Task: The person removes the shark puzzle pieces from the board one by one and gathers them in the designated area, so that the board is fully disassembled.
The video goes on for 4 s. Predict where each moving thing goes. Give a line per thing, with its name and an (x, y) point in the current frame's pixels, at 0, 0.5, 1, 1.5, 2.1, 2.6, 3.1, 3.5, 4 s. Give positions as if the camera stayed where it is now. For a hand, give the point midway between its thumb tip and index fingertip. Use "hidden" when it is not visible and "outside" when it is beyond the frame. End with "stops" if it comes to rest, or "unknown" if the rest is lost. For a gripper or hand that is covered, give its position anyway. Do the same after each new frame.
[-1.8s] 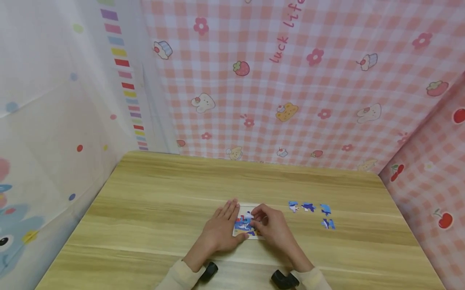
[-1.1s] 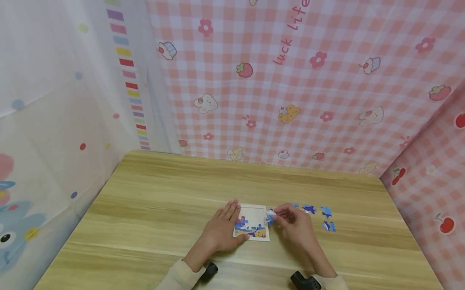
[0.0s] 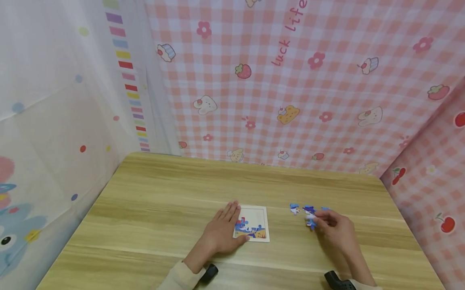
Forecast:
right hand: (308, 214) (310, 216) (309, 217) (308, 213) (283, 212) (263, 214) (244, 219) stops

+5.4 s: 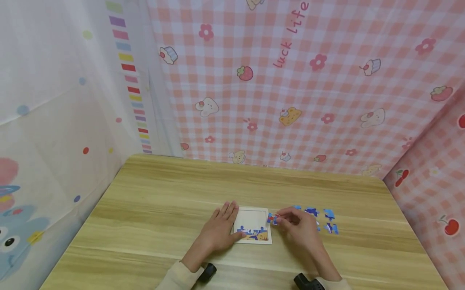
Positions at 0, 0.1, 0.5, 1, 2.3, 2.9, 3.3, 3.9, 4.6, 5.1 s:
blue and red puzzle piece: (272, 218) (277, 218) (287, 219) (297, 222) (300, 225) stops
right hand: (275, 215) (278, 215) (288, 214) (297, 218) (297, 218) (279, 220) (265, 227) (259, 229) stops

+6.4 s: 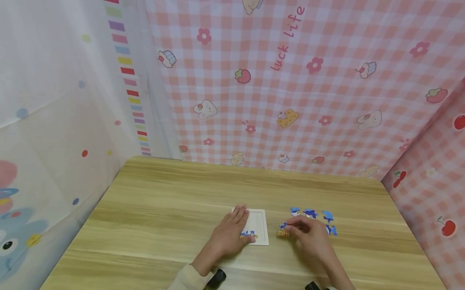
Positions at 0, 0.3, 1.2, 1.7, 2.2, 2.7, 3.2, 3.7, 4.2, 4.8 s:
orange and blue corner puzzle piece: (283, 230) (298, 229) (329, 238) (335, 243) stops
right hand: (282, 223) (297, 221) (326, 228) (331, 233) (328, 236) (329, 232) (309, 225) (285, 220) (260, 222) (248, 229)

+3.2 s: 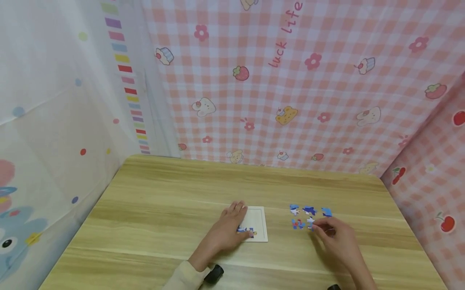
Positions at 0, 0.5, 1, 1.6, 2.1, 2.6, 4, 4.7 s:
dark blue, white and yellow edge puzzle piece: (250, 232) (250, 232) (250, 232) (250, 232) (248, 232) (248, 232) (249, 230) (274, 229)
right hand: (308, 222) (285, 216) (260, 219) (247, 226) (248, 227) (249, 227) (251, 226) (274, 224)

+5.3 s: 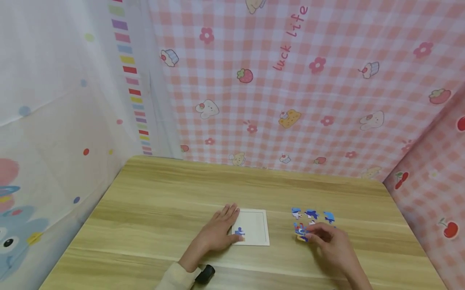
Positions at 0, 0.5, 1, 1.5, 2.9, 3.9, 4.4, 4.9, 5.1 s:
dark blue, white and yellow edge puzzle piece: (302, 235) (316, 241) (317, 241) (318, 244) stops
right hand: (301, 228) (315, 234) (315, 236) (314, 237) (262, 222) (241, 228) stops

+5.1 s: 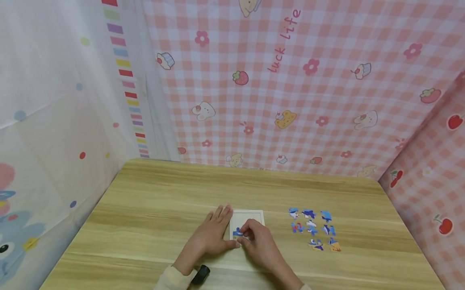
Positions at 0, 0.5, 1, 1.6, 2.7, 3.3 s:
blue and sandy corner puzzle piece: (238, 234) (238, 234) (243, 232) (263, 230) (300, 234) (299, 241)
right hand: (238, 232) (238, 233) (243, 228) (262, 225) (298, 229) (297, 235)

